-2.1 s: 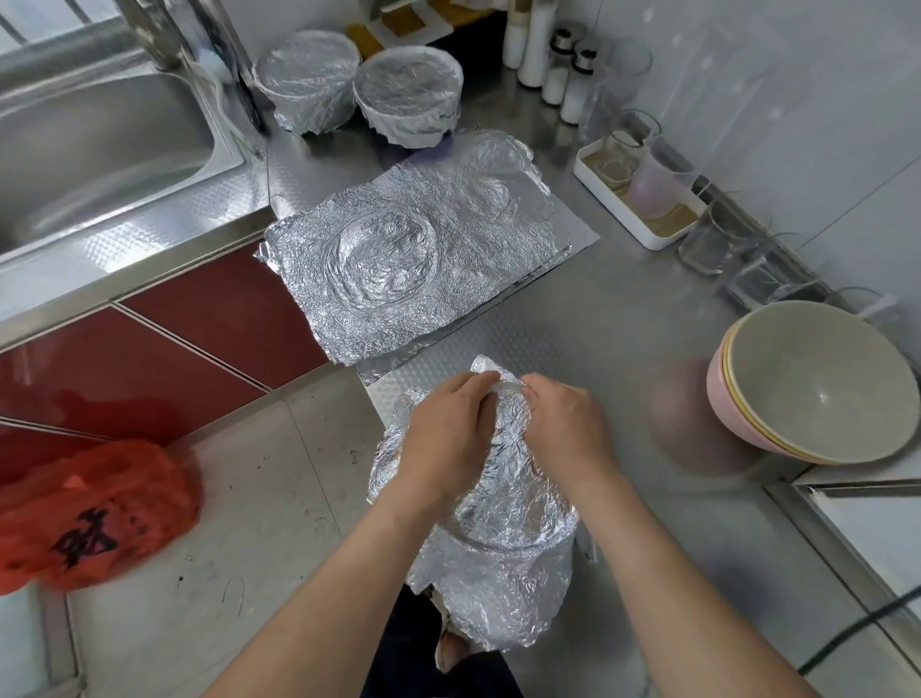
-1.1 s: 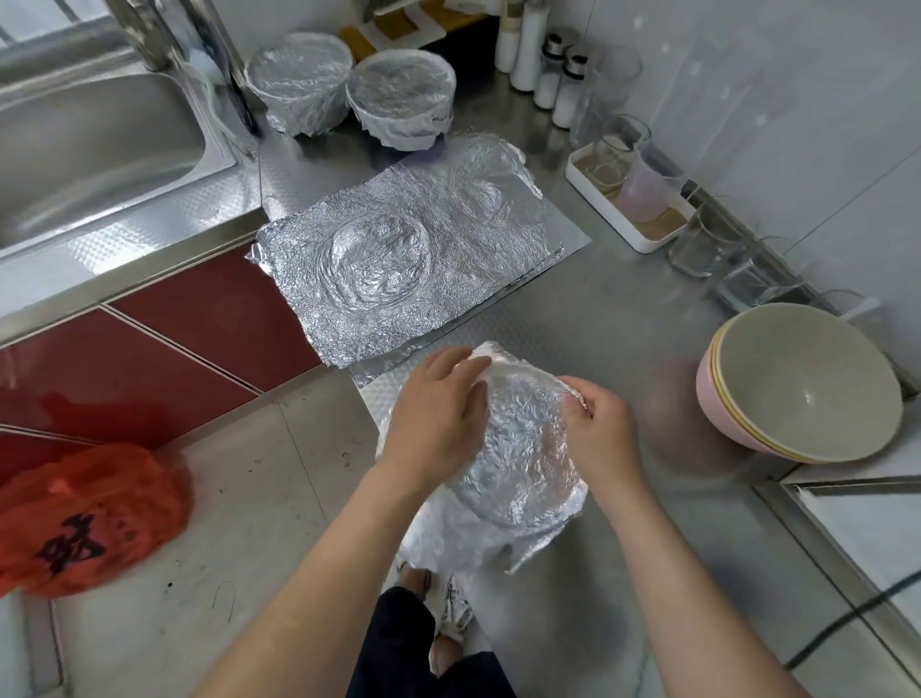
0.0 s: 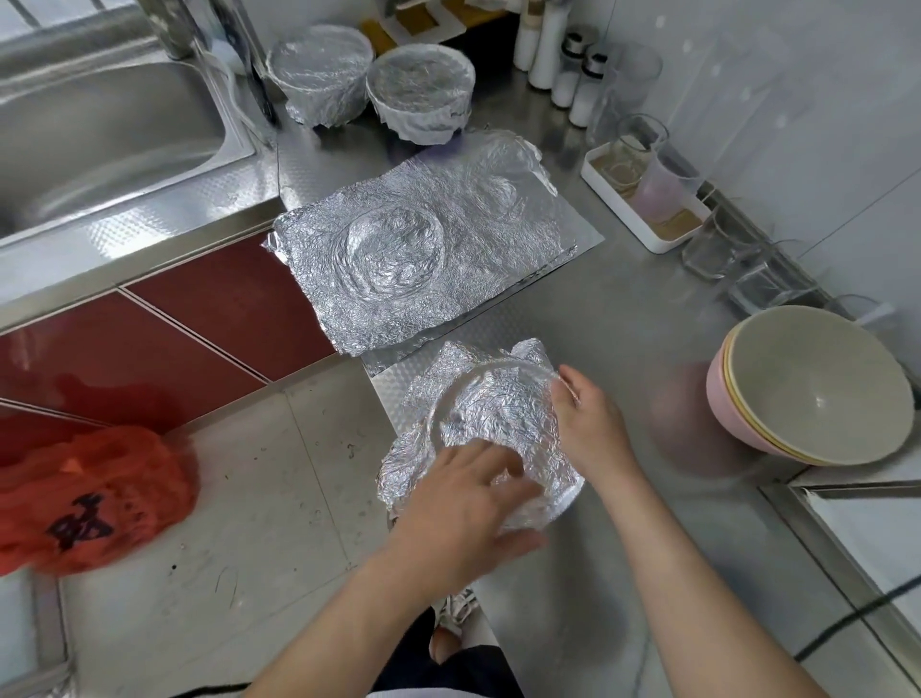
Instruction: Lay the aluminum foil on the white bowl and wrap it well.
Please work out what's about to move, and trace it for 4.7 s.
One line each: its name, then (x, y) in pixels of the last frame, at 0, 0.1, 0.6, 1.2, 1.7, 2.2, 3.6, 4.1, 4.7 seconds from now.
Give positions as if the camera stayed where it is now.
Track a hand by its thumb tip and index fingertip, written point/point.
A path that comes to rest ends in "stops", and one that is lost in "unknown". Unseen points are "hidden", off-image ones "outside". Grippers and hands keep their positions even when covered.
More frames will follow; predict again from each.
foil-covered bowl: (504, 436) (502, 437) (514, 424) (502, 422) (506, 423) (505, 428) (494, 448) (499, 452) (499, 455)
left hand: (540, 531)/(537, 488) (526, 555)/(530, 517) (464, 495)/(493, 463) (437, 413)/(377, 379) (460, 387)/(454, 342) (460, 400)/(459, 365) (439, 395)/(433, 375) (449, 385)/(452, 370) (451, 385)/(454, 366)
right hand: (554, 380)/(550, 373) (557, 380)/(547, 377) (590, 402)/(575, 407) (573, 416)/(556, 417) (569, 385)/(570, 390) (551, 366)/(556, 390) (531, 370)/(521, 368) (532, 374)/(532, 402) (521, 376)/(515, 349)

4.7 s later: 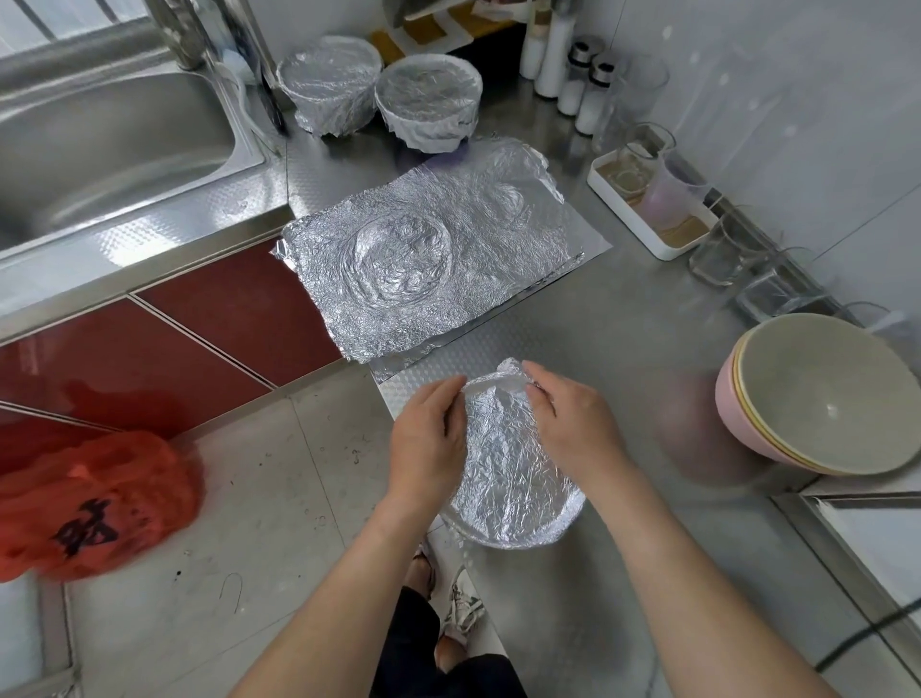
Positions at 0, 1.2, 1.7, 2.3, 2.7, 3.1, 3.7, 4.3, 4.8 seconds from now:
foil-covered bowl: (508, 463) (509, 473) (508, 475) (507, 473) (509, 488) (508, 487) (516, 487) (517, 490) (526, 433)
left hand: (459, 393)/(463, 373) (508, 390)/(515, 382) (497, 374)/(499, 354) (442, 419)/(436, 389) (438, 401)/(434, 379) (450, 403)/(460, 395) (475, 395)/(480, 379) (483, 398)/(479, 401) (451, 408)/(428, 380)
right hand: (530, 383)/(524, 357) (524, 387)/(523, 400) (529, 390)/(525, 365) (511, 384)/(509, 376) (516, 387)/(507, 377) (513, 395)/(502, 388) (510, 388)/(493, 390) (519, 388)/(519, 414) (592, 402)/(582, 392)

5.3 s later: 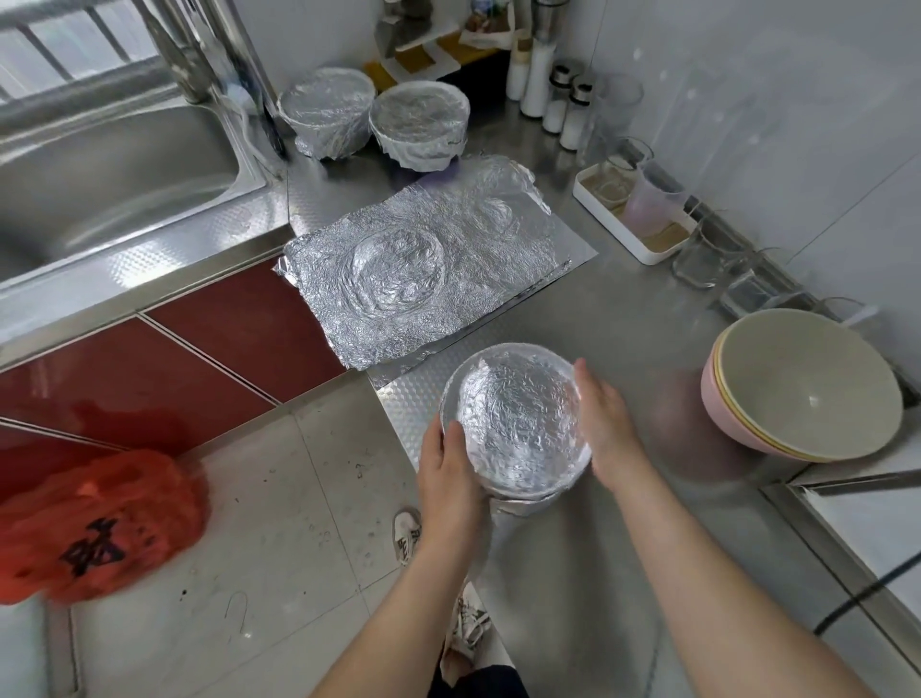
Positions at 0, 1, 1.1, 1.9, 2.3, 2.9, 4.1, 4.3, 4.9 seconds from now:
foil-covered bowl: (515, 422) (524, 425) (525, 426) (532, 415) (470, 310) (404, 159) (525, 111) (520, 113) (524, 125)
left hand: (451, 421)/(462, 405) (440, 400)/(448, 389) (443, 386)/(447, 374) (470, 360)/(483, 348) (391, 256)/(409, 261) (337, 150)/(352, 140) (437, 170)/(434, 146) (442, 146)/(443, 130) (425, 130)/(427, 143)
right hand: (576, 359)/(552, 366) (605, 412)/(591, 410) (613, 411)/(605, 397) (602, 385)/(586, 383) (525, 256)/(527, 252) (439, 94)/(436, 147) (517, 82)/(564, 112) (517, 76)/(547, 124) (552, 115)/(546, 143)

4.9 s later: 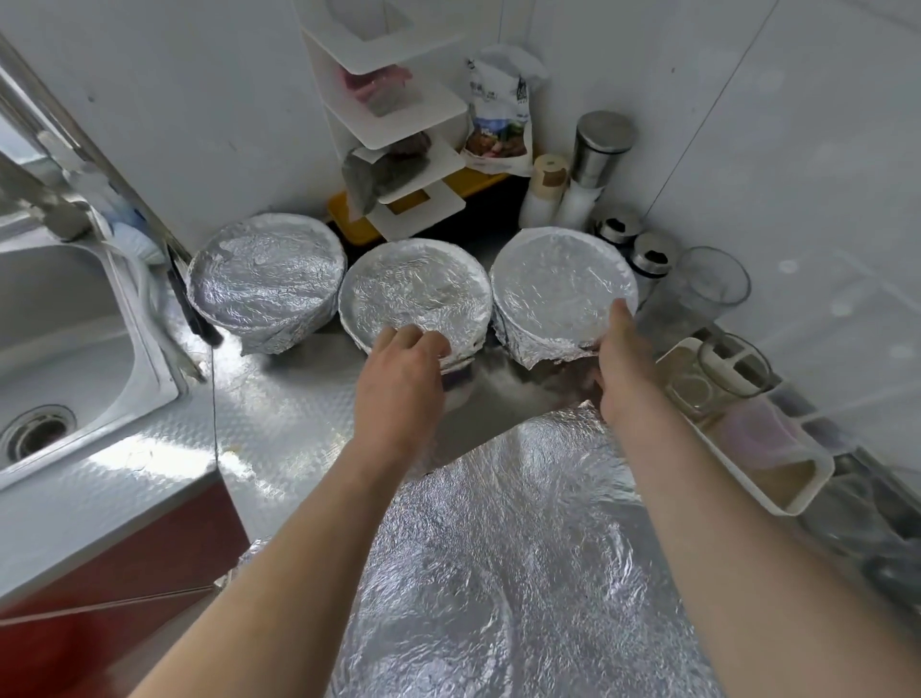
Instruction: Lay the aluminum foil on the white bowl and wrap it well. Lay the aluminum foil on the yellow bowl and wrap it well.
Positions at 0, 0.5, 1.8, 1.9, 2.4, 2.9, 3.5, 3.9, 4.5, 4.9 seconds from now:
foil-covered bowl: (563, 291) (534, 267) (522, 255) stops
crinkled aluminum foil sheet: (504, 576) (504, 576) outside outside outside outside outside hidden hidden hidden
stack of aluminum foil sheets: (511, 583) (511, 583) outside outside outside outside (504, 670) (484, 603) stops
left hand: (442, 355)/(439, 356) (441, 355)/(446, 339) outside/(532, 642) outside/(529, 634) outside outside outside outside outside outside
right hand: (615, 300)/(598, 321) (581, 289)/(573, 293) (650, 576)/(695, 530) (661, 596)/(690, 556) outside outside outside/(751, 652) (787, 679)/(772, 659) outside outside

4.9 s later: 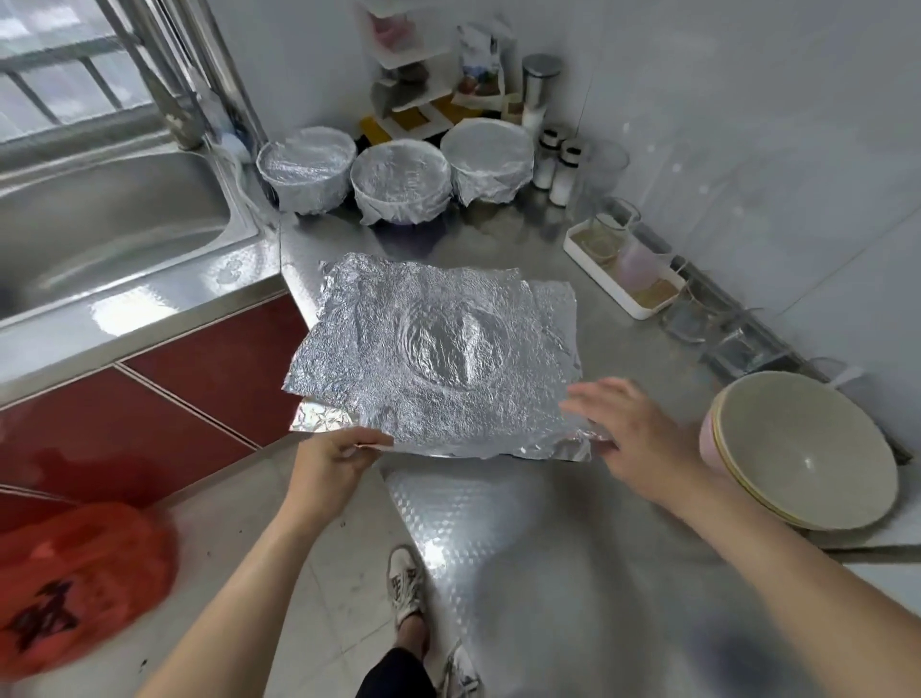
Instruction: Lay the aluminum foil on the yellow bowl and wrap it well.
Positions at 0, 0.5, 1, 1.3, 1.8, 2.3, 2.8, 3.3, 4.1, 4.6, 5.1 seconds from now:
crinkled aluminum foil sheet: (482, 435) (457, 447) (455, 396) (450, 389) (454, 394) (457, 395) (458, 391) (467, 387) (472, 384) (475, 374) (473, 367)
left hand: (374, 454)/(392, 441) (366, 464)/(376, 445) (378, 444)/(374, 441) (378, 430)/(340, 452) (377, 435)/(366, 448) (379, 431)/(353, 459) (411, 415)/(397, 396) (501, 414)/(482, 368) (481, 410)/(455, 359) (476, 405)/(455, 358) (437, 402)/(421, 361)
right hand: (600, 451)/(561, 406) (544, 439)/(542, 430) (550, 409)/(559, 425) (550, 390)/(557, 408) (553, 389)/(563, 401) (552, 385)/(566, 394) (549, 378)/(561, 389) (491, 408)/(500, 376) (505, 434)/(525, 388) (497, 435)/(515, 389) (524, 425)/(541, 383)

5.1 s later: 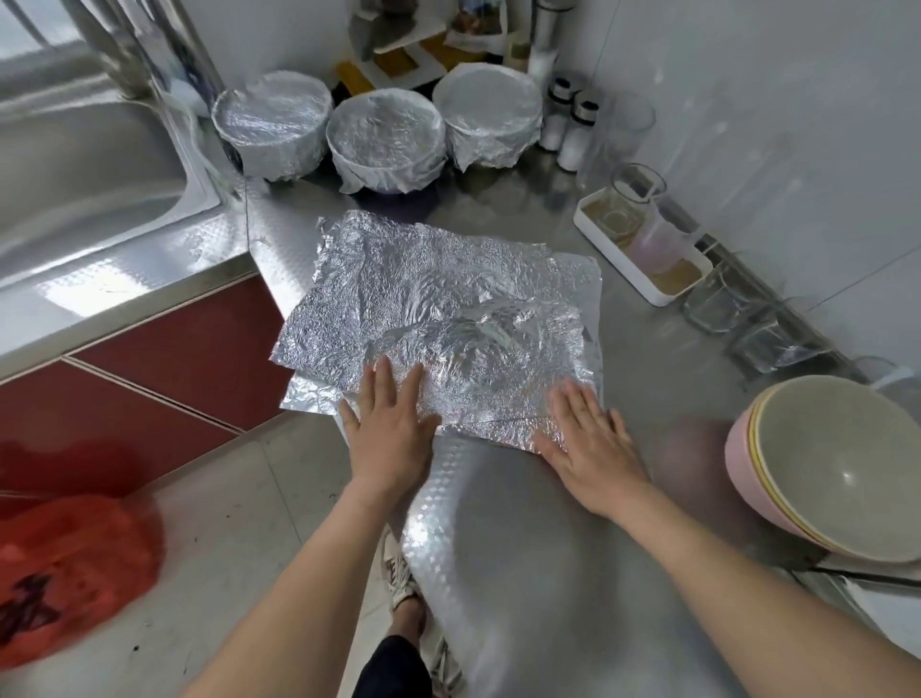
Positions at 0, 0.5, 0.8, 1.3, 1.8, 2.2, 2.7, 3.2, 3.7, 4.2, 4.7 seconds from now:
crinkled aluminum foil sheet: (478, 367) (473, 372) (483, 371) (482, 366) (482, 366) (482, 366) (482, 366) (490, 354) (473, 358) (480, 355) (460, 308)
white bowl: (845, 466) (845, 466) (845, 466) (853, 459) (708, 356) (549, 464) (517, 485) stops
left hand: (436, 405)/(416, 357) (358, 445)/(383, 406) (445, 442)/(467, 409) (680, 463)/(721, 460) (651, 382)/(638, 347) (493, 463)/(490, 445) (427, 435)/(435, 388) (423, 426)/(435, 379) (387, 422)/(397, 416) (388, 420)/(409, 388) (395, 315)/(399, 307)
right hand: (535, 431)/(553, 381) (559, 420)/(568, 370) (708, 428)/(755, 362) (793, 421)/(781, 452) (693, 468)/(678, 460) (614, 452)/(593, 437) (564, 403)/(565, 437) (585, 384)/(598, 377) (548, 422)/(534, 385) (556, 406)/(537, 370) (531, 355)/(517, 299)

